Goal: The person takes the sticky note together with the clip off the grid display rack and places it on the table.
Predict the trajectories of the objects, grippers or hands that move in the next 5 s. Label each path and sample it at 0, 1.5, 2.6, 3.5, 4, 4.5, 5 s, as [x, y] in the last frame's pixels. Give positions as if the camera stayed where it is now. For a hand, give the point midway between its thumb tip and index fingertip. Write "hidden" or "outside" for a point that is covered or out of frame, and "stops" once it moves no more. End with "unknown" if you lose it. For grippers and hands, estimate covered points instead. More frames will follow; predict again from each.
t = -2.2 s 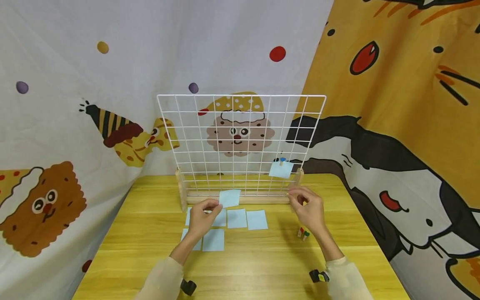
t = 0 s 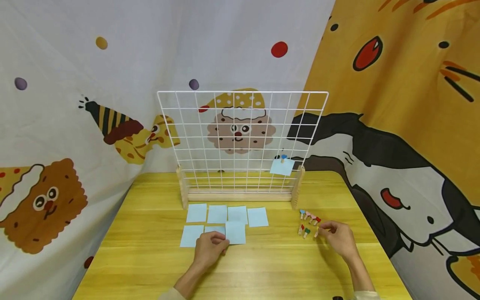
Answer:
left hand: [230, 243] [231, 246] [231, 247] [231, 246] [229, 243] [229, 232] [231, 225]
right hand: [321, 230] [318, 235] [317, 235] [317, 234] [318, 230] [318, 222] [313, 213]

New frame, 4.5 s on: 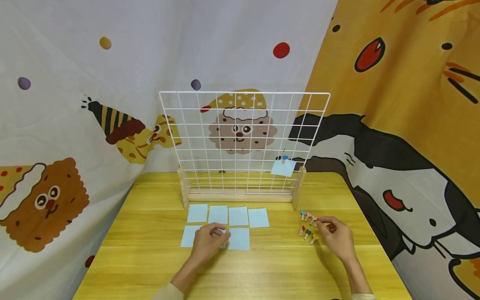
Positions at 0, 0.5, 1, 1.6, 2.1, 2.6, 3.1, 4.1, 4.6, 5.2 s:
left hand: [229, 233] [232, 225] [238, 218] [246, 211] [253, 207] [262, 202] [265, 193] [272, 183] [272, 179] [273, 177]
right hand: [320, 223] [314, 214] [307, 207] [302, 196] [301, 189] [297, 183] [293, 175] [288, 164] [287, 162] [285, 160]

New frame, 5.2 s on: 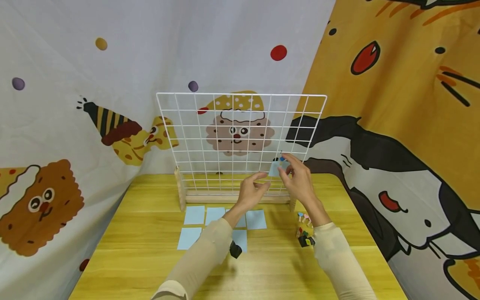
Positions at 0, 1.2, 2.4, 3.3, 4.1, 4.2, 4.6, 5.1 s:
light blue sticky note: [278, 169] [278, 169] [279, 169] [279, 169] [279, 170] [279, 172] [277, 177] [273, 180]
wooden clip with blue decoration: [281, 160] [282, 160] [283, 161] [283, 161] [284, 161] [285, 161] [287, 162] [292, 166]
right hand: [282, 161] [282, 162] [283, 161] [285, 161] [287, 160] [287, 160] [290, 161] [295, 166]

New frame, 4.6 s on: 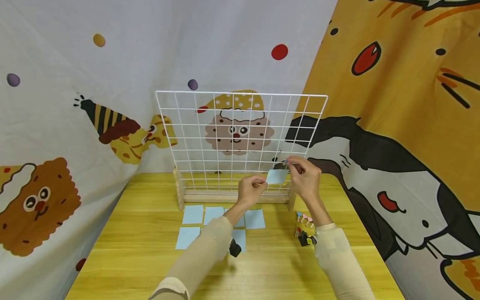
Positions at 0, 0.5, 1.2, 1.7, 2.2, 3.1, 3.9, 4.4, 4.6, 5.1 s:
light blue sticky note: [277, 177] [273, 180] [270, 187] [265, 189] [263, 196] [259, 205] [256, 216] [257, 224] [257, 226] [257, 234]
wooden clip with blue decoration: [287, 163] [291, 166] [297, 174] [303, 181] [306, 185] [312, 195] [314, 205] [316, 213] [317, 215] [320, 223]
left hand: [268, 183] [265, 186] [261, 194] [258, 197] [255, 202] [251, 213] [249, 226] [251, 234] [251, 237] [251, 245]
right hand: [290, 161] [294, 167] [301, 175] [306, 182] [310, 186] [316, 195] [318, 206] [319, 214] [320, 216] [322, 223]

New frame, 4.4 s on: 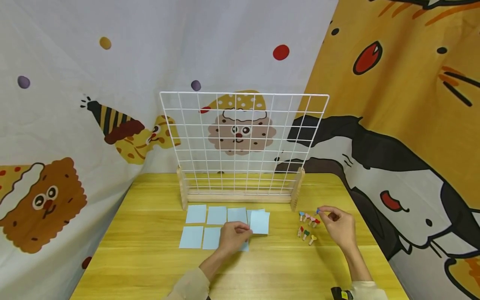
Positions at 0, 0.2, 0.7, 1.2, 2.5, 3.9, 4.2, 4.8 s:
light blue sticky note: [259, 223] [260, 225] [260, 233] [261, 240] stops
wooden clip with blue decoration: [318, 212] [319, 214] [322, 222] [322, 231] [322, 240] [319, 241] stops
left hand: [253, 233] [254, 236] [254, 244] [254, 249] [253, 250] stops
right hand: [321, 213] [322, 215] [325, 222] [326, 229] [326, 238] stops

